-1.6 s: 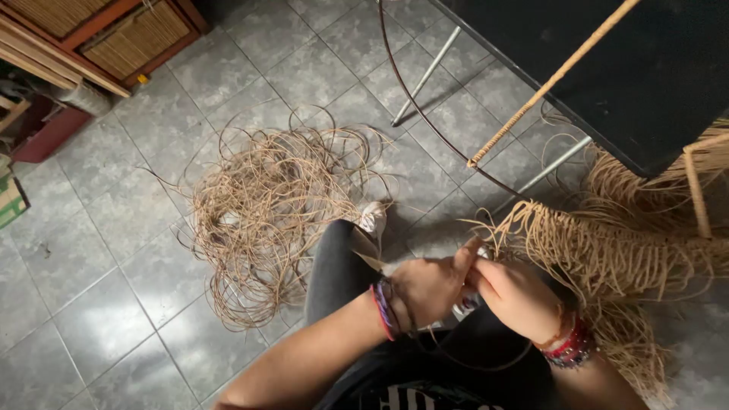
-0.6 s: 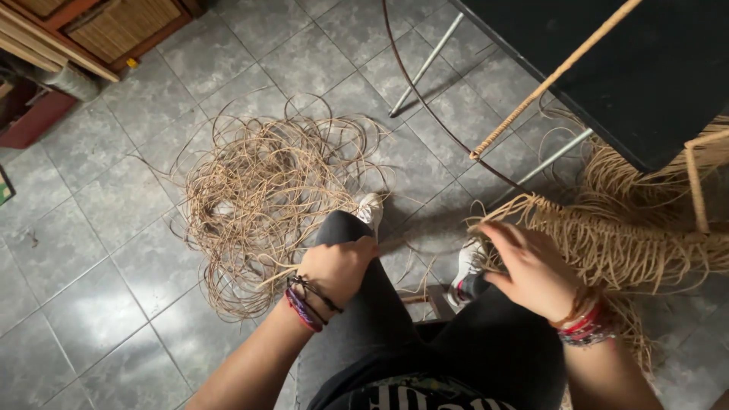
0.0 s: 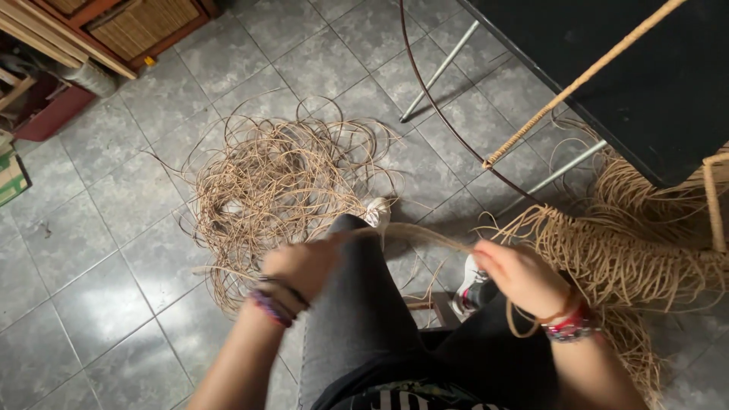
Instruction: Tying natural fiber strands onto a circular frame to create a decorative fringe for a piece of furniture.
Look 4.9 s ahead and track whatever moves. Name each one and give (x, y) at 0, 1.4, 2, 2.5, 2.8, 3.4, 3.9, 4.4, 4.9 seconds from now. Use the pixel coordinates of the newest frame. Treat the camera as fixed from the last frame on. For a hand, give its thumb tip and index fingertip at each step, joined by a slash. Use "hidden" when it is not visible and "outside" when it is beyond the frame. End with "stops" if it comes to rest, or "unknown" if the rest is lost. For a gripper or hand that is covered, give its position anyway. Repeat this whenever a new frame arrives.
tan fiber strand: (416, 232) (424, 247) (422, 233) (418, 231) (436, 228) (475, 259) (481, 260) (513, 259) (478, 161)
left hand: (359, 256)/(345, 231) (319, 223)/(312, 224) (299, 197)/(307, 199) (316, 192)/(307, 195) (322, 213)/(329, 190) (423, 257)/(465, 253) (463, 254)/(448, 249) (466, 236)/(423, 223) (483, 254)/(496, 202)
right hand: (480, 262)/(472, 253) (532, 287)/(526, 297) (529, 279)/(520, 287) (526, 277)/(529, 293) (518, 273)/(520, 280) (509, 272)/(500, 275) (512, 267)/(507, 259) (539, 244)/(528, 246) (524, 187)/(524, 183)

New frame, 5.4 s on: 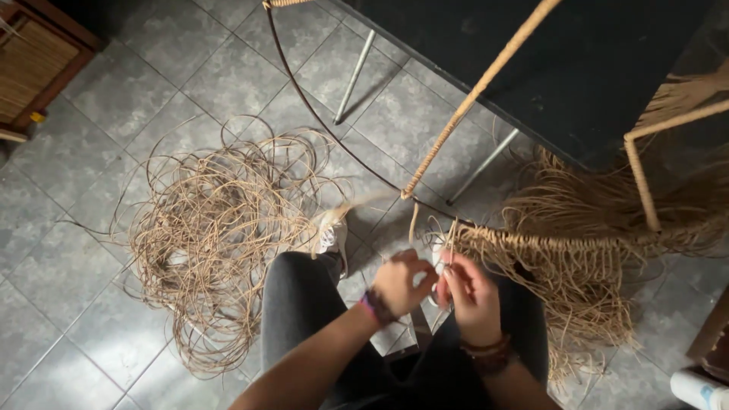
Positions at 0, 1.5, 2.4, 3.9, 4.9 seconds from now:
tan fiber strand: (413, 222) (441, 230) (439, 229) (435, 244) (438, 227)
left hand: (433, 274)/(434, 276) (427, 276)/(441, 283) (452, 310)/(451, 319) (425, 271)/(413, 229) (445, 157)/(432, 161)
right hand: (447, 271)/(440, 255) (458, 249)/(455, 243) (462, 247)/(454, 245) (456, 251)/(448, 246) (440, 272)/(429, 280)

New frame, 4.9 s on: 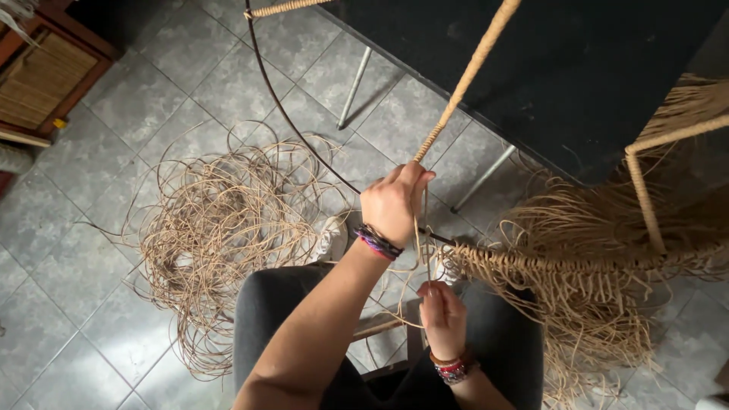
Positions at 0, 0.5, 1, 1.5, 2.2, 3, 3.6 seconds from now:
tan fiber strand: (427, 245) (419, 253) (436, 251) (454, 251) (448, 266) hidden hidden
left hand: (431, 174)/(419, 176) (403, 287)/(416, 300) (410, 291)/(431, 276) (458, 278)/(452, 246) (444, 295)/(453, 309) (289, 241)/(291, 232) (288, 278)/(293, 277)
right hand: (431, 290)/(420, 298) (429, 316)/(430, 321) (448, 241)/(454, 235) (475, 306)/(473, 299) (510, 278)/(502, 266) (320, 239)/(319, 235) (306, 234)/(301, 235)

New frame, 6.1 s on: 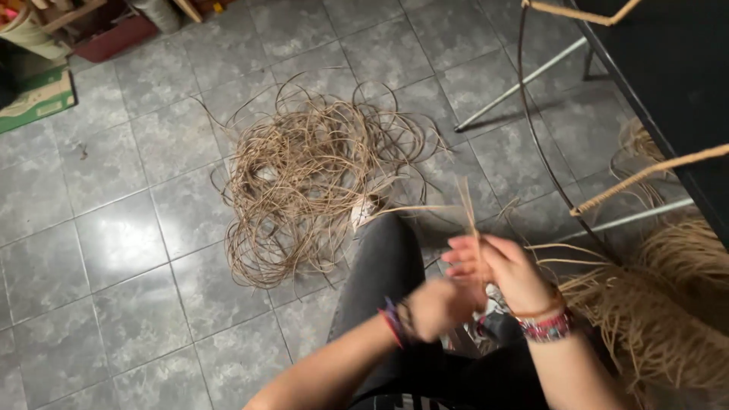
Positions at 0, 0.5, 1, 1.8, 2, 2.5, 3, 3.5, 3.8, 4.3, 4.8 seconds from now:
tan fiber strand: (474, 233) (483, 220) (462, 252) (489, 249) (516, 268) (553, 289) (566, 299) (562, 310) (463, 312) (555, 355) (576, 349)
left hand: (470, 304)/(474, 305) (490, 298)/(489, 314) (385, 171)/(399, 176) (494, 242)/(507, 234) (509, 241)/(524, 255) (561, 292)/(570, 300) (577, 314)/(586, 310) (496, 250)/(482, 262) (568, 368)/(572, 338) (552, 365)/(582, 297) (494, 290)/(527, 254)
right hand: (477, 244)/(454, 246) (507, 254)/(476, 256) (508, 289)/(494, 302) (504, 274)/(489, 281) (514, 298)/(488, 300) (549, 320)/(542, 351) (556, 327)/(539, 355) (602, 366)/(599, 382) (574, 369)/(572, 373) (584, 383)/(579, 381) (600, 377)/(603, 387)

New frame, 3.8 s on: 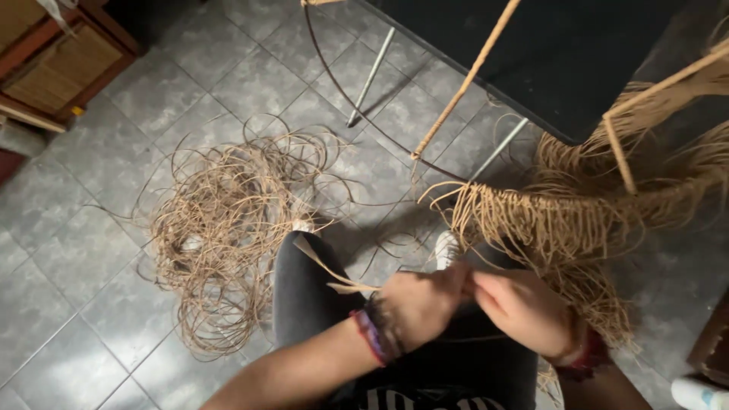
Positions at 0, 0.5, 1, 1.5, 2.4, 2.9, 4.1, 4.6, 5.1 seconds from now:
tan fiber strand: (370, 289) (453, 288) (475, 272) (432, 248) (431, 226) (447, 181) (395, 170) (398, 157) (433, 234)
left hand: (463, 294)/(459, 266) (448, 298)/(444, 229) (388, 257)/(390, 214) (368, 251)/(370, 230) (406, 230)/(398, 229) (437, 200)/(430, 190) (456, 191)/(453, 190) (441, 230)/(440, 213) (435, 246)/(438, 234)
right hand: (480, 290)/(482, 294) (490, 298)/(488, 299) (499, 286)/(508, 294) (490, 269)/(498, 275) (461, 237)/(465, 241) (468, 192)/(464, 187) (453, 220)/(462, 219) (446, 224)/(441, 228) (443, 216)/(444, 216)

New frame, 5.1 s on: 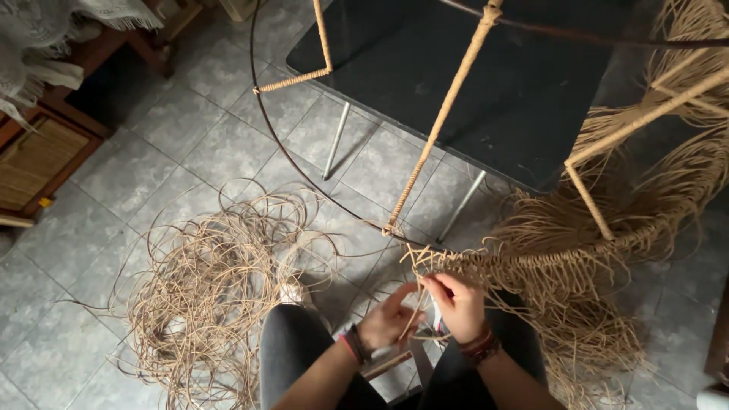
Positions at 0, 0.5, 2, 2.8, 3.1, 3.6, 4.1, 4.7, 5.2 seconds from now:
tan fiber strand: (418, 298) (406, 309) (421, 309) (424, 282) (409, 289) (422, 289) (423, 266) (429, 267) (431, 279)
left hand: (423, 310)/(424, 295) (431, 317)/(437, 326) (415, 336)/(402, 338) (419, 295)/(420, 309) (371, 320)/(370, 314) (412, 298)/(416, 305) (403, 244)/(398, 274) (407, 182)/(402, 202) (404, 179)/(402, 200)
right hand: (425, 280)/(426, 279) (434, 282)/(432, 285) (439, 281)/(433, 276) (435, 285)/(430, 281) (435, 285)/(430, 279) (433, 283)/(426, 280) (440, 283)/(439, 279) (432, 295)/(430, 302) (429, 315)/(431, 320)

